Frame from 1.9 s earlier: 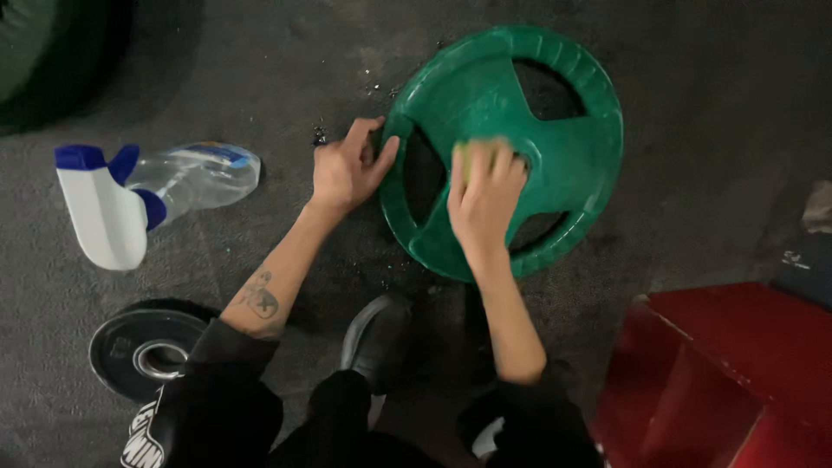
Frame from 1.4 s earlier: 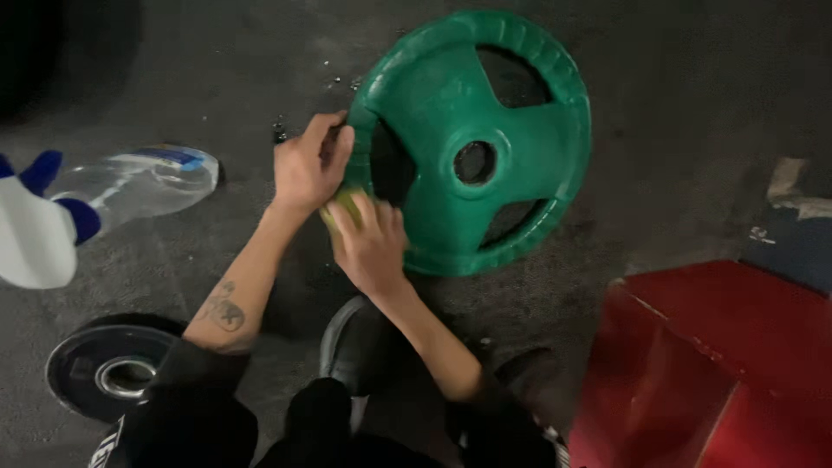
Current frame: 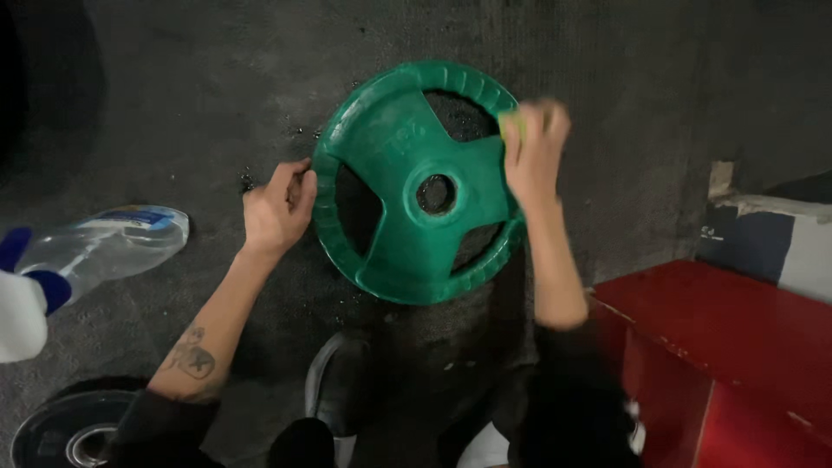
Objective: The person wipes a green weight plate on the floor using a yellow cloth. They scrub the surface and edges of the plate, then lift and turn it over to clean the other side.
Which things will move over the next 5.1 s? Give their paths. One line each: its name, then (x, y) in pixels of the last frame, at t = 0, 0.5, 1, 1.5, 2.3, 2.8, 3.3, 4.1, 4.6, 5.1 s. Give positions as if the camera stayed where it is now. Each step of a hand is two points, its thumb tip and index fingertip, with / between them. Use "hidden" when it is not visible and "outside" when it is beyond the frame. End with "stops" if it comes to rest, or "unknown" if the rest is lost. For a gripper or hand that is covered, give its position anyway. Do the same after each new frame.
yellow cloth: (516, 126) (529, 194) (411, 53) (341, 90) (307, 196) (394, 268) (401, 233) (400, 140) (497, 211) (478, 210)
left hand: (316, 177)/(312, 171) (316, 178)/(309, 174) (311, 179)/(311, 168) (299, 182)/(306, 171) (275, 178)/(294, 170) (286, 177)/(303, 173) stops
right hand: (510, 123)/(522, 113) (519, 200)/(530, 197) (380, 67)/(397, 71) (318, 114)/(327, 106) (298, 208)/(299, 191) (380, 279)/(391, 271) (383, 235)/(395, 236) (379, 154)/(383, 153) (488, 211)/(494, 225) (464, 204)/(473, 210)

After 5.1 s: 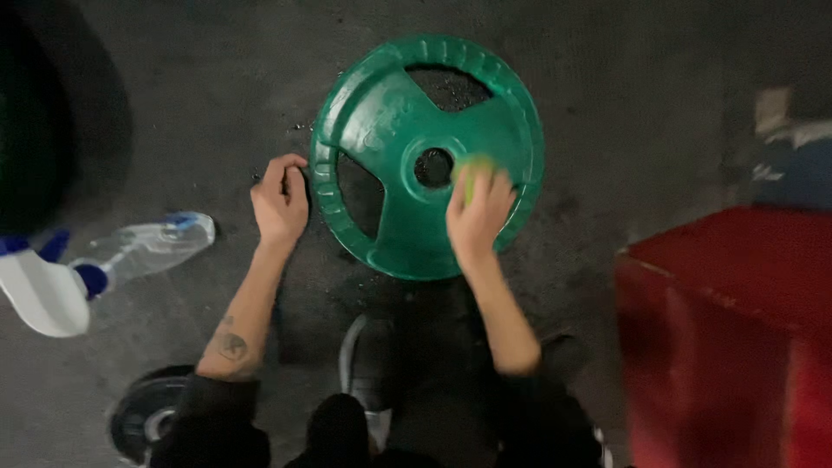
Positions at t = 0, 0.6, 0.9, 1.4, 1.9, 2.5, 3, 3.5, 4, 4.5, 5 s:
yellow cloth: (476, 175) (494, 149) (519, 101) (466, 185) (414, 223) (402, 250) (344, 77) (384, 183) (447, 124) (493, 98) (459, 149)
right hand: (461, 172)/(472, 177) (479, 160)/(488, 158) (504, 100)/(521, 101) (452, 186)/(465, 198) (392, 232)/(399, 231) (392, 261)/(396, 260) (328, 64)/(344, 66) (370, 182)/(387, 191) (431, 121)/(446, 133) (488, 90)/(500, 100) (454, 137)/(463, 151)

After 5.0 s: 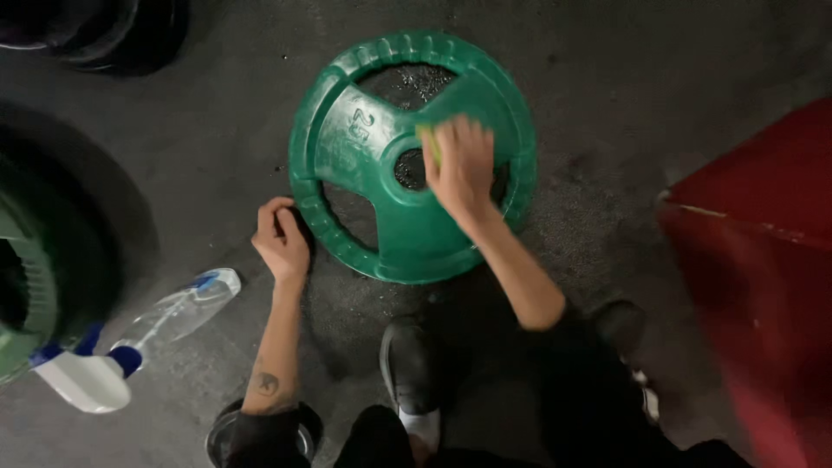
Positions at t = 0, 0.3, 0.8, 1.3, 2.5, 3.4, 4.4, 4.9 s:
yellow cloth: (433, 143) (440, 162) (442, 175) (432, 154) (424, 181) (393, 130) (380, 147) (390, 141)
right hand: (423, 133)/(438, 143) (425, 162)/(441, 171) (425, 176)/(442, 186) (422, 142)/(436, 156) (411, 169)/(422, 187) (376, 121)/(396, 133) (368, 144)/(388, 154) (374, 134)/(397, 146)

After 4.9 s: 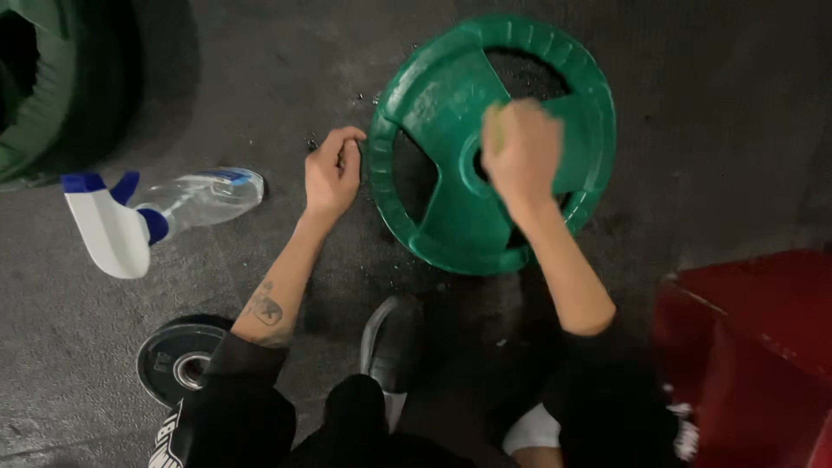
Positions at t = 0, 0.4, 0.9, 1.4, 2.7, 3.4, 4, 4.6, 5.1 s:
yellow cloth: (498, 126) (494, 129) (514, 127) (452, 145) (457, 110) (468, 177) (499, 196) (481, 185) (470, 156)
right hand: (488, 112)/(500, 134) (485, 114)/(498, 130) (504, 113)/(515, 124) (434, 137)/(449, 138) (463, 130)/(453, 109) (462, 175)/(467, 173) (483, 227)/(476, 200) (469, 190)/(475, 181) (446, 149)/(461, 153)

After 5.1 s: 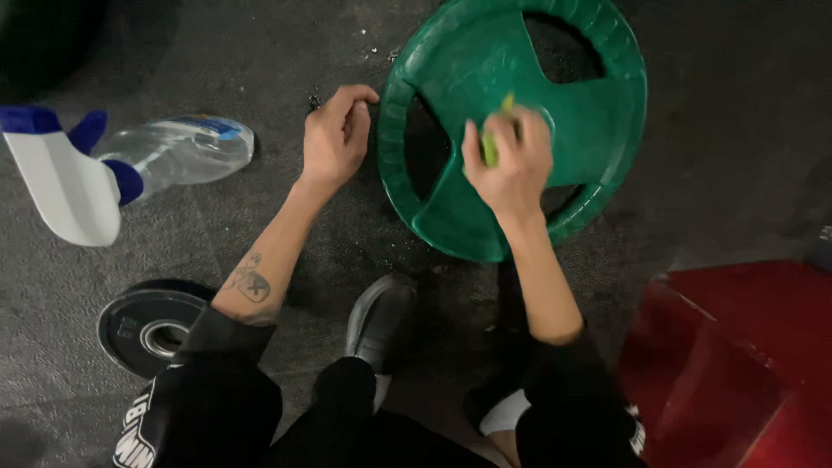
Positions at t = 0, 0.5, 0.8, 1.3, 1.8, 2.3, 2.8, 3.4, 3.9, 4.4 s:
yellow cloth: (497, 134) (518, 195) (494, 126) (518, 167) (493, 192) (579, 83) (548, 131) (537, 130) (538, 140) (512, 148)
left hand: (361, 101)/(375, 99) (361, 101)/(376, 101) (362, 101)/(376, 99) (358, 103)/(377, 99) (363, 105)/(376, 98) (408, 122)/(382, 81) stops
right hand: (471, 122)/(487, 129) (498, 189)/(515, 185) (468, 126)/(491, 125) (501, 163)/(508, 165) (477, 183)/(485, 183) (567, 65)/(573, 68) (543, 107)/(553, 112) (524, 107)/(538, 117) (523, 125)/(535, 131) (494, 170)/(529, 132)

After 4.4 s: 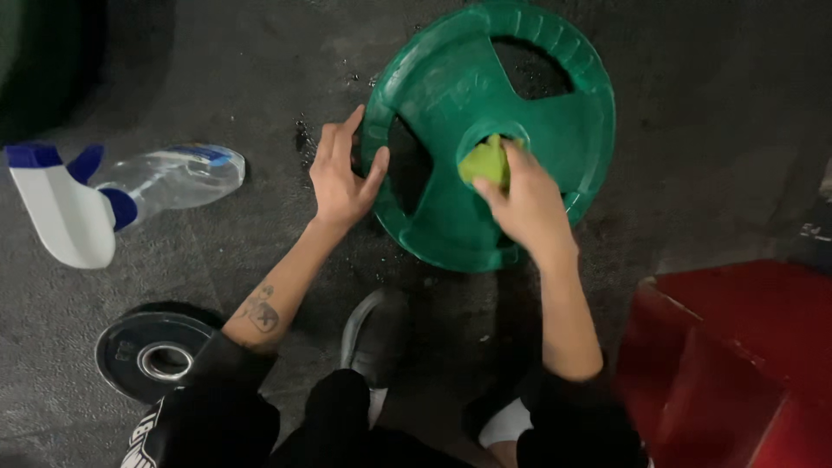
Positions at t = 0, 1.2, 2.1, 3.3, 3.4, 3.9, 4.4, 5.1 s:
yellow cloth: (486, 162) (492, 156) (490, 177) (533, 124) (544, 150) (511, 176) (520, 132) (481, 179)
left hand: (387, 149)/(363, 109) (379, 151)/(358, 112) (379, 154)/(358, 115) (376, 153)/(355, 114) (375, 154)/(353, 117) (378, 154)/(355, 115) (375, 155)/(353, 118) (365, 149)/(354, 118)
right hand: (470, 184)/(502, 147) (500, 160)/(519, 169) (481, 161)/(495, 175) (518, 169)/(499, 156) (510, 188)/(515, 168) (503, 154)/(499, 140) (522, 171)/(503, 165) (485, 176)/(502, 149)

